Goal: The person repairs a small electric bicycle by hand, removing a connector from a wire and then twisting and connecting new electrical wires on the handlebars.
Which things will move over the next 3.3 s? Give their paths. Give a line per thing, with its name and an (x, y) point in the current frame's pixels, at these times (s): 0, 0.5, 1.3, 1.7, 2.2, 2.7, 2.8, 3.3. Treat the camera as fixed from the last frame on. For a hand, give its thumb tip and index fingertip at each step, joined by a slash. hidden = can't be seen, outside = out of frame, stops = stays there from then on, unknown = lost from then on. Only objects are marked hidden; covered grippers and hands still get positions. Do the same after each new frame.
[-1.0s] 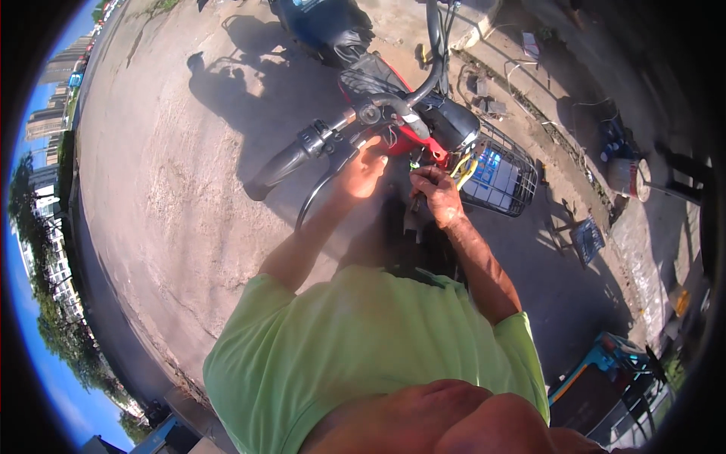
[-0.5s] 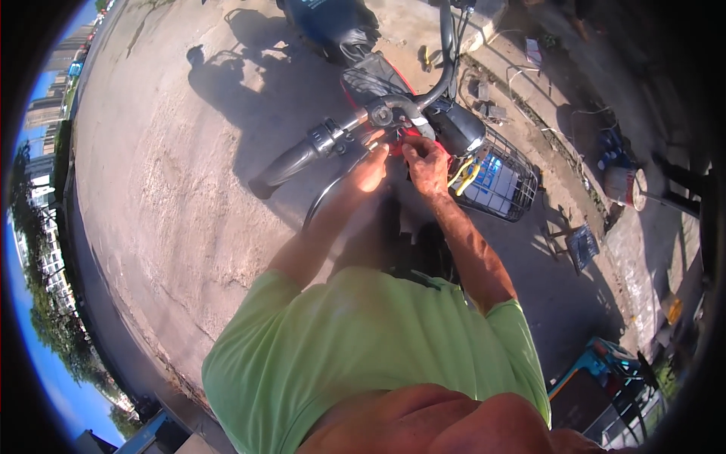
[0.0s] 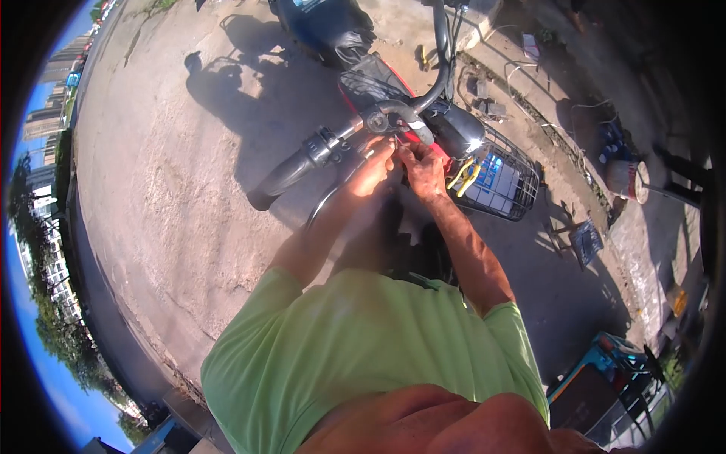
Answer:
left hand: (391, 143)/(396, 144) (392, 147)/(395, 150) (384, 149)/(392, 147) (387, 154)/(393, 143) (377, 149)/(392, 138) (393, 158)/(392, 137) (390, 167)/(389, 143) (241, 171)/(247, 163)
right hand: (402, 149)/(401, 150) (403, 150)/(403, 153) (398, 150)/(402, 144) (400, 145)/(404, 151) (400, 149)/(404, 150) (406, 164)/(412, 160) (404, 166)/(407, 163) (437, 228)/(431, 227)

